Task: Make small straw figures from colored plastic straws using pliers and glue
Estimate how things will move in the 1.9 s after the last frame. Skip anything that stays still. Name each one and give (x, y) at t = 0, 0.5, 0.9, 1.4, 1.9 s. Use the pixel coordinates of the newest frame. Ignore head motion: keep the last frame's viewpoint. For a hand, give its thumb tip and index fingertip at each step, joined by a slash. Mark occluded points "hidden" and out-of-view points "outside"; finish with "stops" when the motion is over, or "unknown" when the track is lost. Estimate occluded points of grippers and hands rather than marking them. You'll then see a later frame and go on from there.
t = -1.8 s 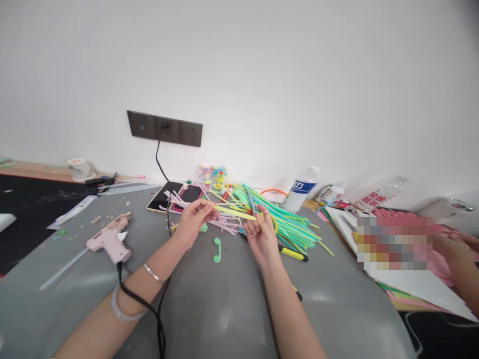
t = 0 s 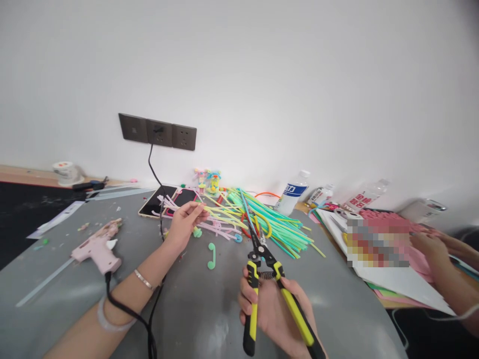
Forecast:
black and yellow pliers: (265, 271) (262, 266) (263, 274) (257, 263) (259, 258)
right hand: (283, 278)/(251, 278) (272, 269)/(247, 268) (280, 282)/(247, 276) (271, 269)/(244, 265) (266, 259)/(248, 259)

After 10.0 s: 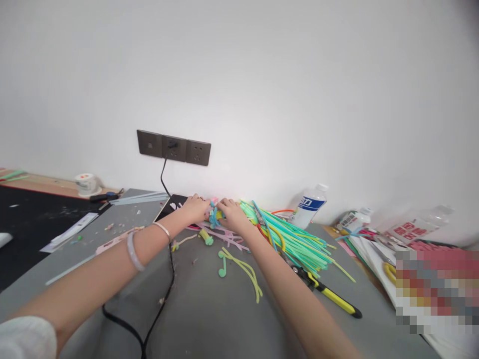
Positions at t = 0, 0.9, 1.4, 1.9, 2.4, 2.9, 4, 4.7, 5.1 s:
pink straw figure: (207, 207) (218, 197) (213, 193) (214, 194) (214, 194) (210, 191) stops
blue and yellow straw figure: (216, 213) (238, 192) (234, 192) (226, 198) stops
left hand: (204, 215)/(209, 206) (214, 199)/(218, 193) (214, 192)/(216, 186) (216, 189)/(217, 188) (213, 192)/(219, 189) (231, 219)/(237, 216) (237, 231)/(234, 224) (230, 227)/(231, 221) (226, 225)/(225, 222)
right hand: (222, 219)/(217, 211) (233, 189)/(237, 185) (232, 194)/(238, 190) (229, 201)/(230, 192) (229, 199)/(224, 187) (230, 198)/(225, 187) (230, 196)/(225, 186) (227, 196)/(224, 188) (232, 196)/(231, 181)

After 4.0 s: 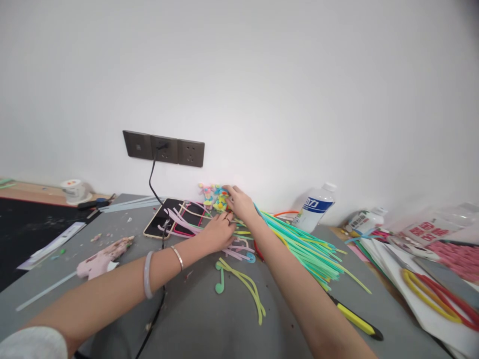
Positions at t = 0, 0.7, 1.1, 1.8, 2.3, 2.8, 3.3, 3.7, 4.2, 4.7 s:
yellow fuzzy straw: (249, 279) (249, 279) (249, 279) (249, 279) (233, 267) (232, 255) (230, 259) (232, 257) (235, 248) (243, 238)
left hand: (236, 237)/(233, 230) (228, 234)/(230, 227) (224, 232)/(223, 228) (206, 239)/(207, 237) (219, 284)/(221, 288) (219, 250)/(220, 253) (223, 255)/(223, 248) (224, 259)/(225, 260) (220, 253)/(219, 258) (217, 248)/(214, 254)
right hand: (228, 199)/(223, 189) (225, 199)/(221, 191) (230, 199)/(229, 183) (239, 242)/(238, 238) (240, 272)/(238, 275) (239, 267)/(239, 269) (235, 267)/(235, 267) (239, 263)/(237, 263) (248, 254)/(248, 253) (274, 243)/(263, 239)

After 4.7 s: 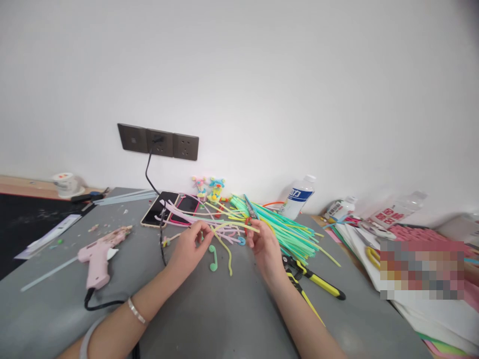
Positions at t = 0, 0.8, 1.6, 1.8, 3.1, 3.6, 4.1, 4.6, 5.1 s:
yellow fuzzy straw: (234, 224) (242, 237) (246, 239) (249, 243) (247, 238) (246, 249) (247, 240) (239, 241) (246, 240)
left hand: (210, 233)/(208, 238) (224, 256)/(223, 260) (229, 251)/(222, 257) (225, 243)/(218, 249) (233, 260)/(223, 266) (221, 237)/(216, 245) (233, 258)/(223, 270) (239, 282)/(224, 285) (236, 270)/(230, 276)
right hand: (260, 225)/(252, 223) (235, 240)/(233, 244) (238, 238)/(238, 241) (237, 240)/(239, 244) (235, 242)/(233, 245) (233, 242)/(235, 250) (237, 242)/(234, 250) (226, 256)/(226, 258) (234, 248)/(231, 250)

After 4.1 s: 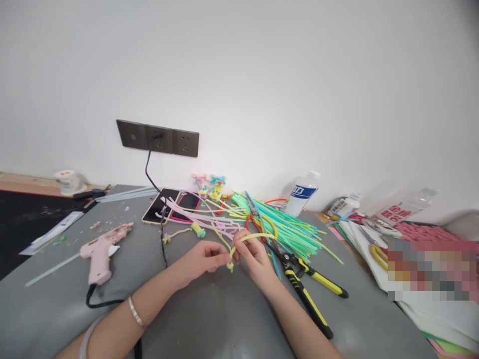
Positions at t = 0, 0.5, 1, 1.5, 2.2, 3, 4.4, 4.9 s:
yellow fuzzy straw: (248, 237) (240, 238) (247, 238) (244, 239) (243, 235) (239, 232) (239, 236) (245, 239)
left hand: (233, 256)/(224, 268) (239, 280)/(225, 282) (236, 268)/(231, 273) (237, 271)/(226, 274) (237, 264)/(227, 270) (233, 263)/(222, 267) (234, 264)/(225, 268) (228, 245)/(220, 256)
right hand: (238, 240)/(235, 247) (227, 254)/(227, 256) (234, 245)/(232, 248) (232, 247)/(229, 251) (235, 242)/(231, 242) (230, 240)/(226, 245) (231, 246)/(227, 252) (231, 242)/(230, 244)

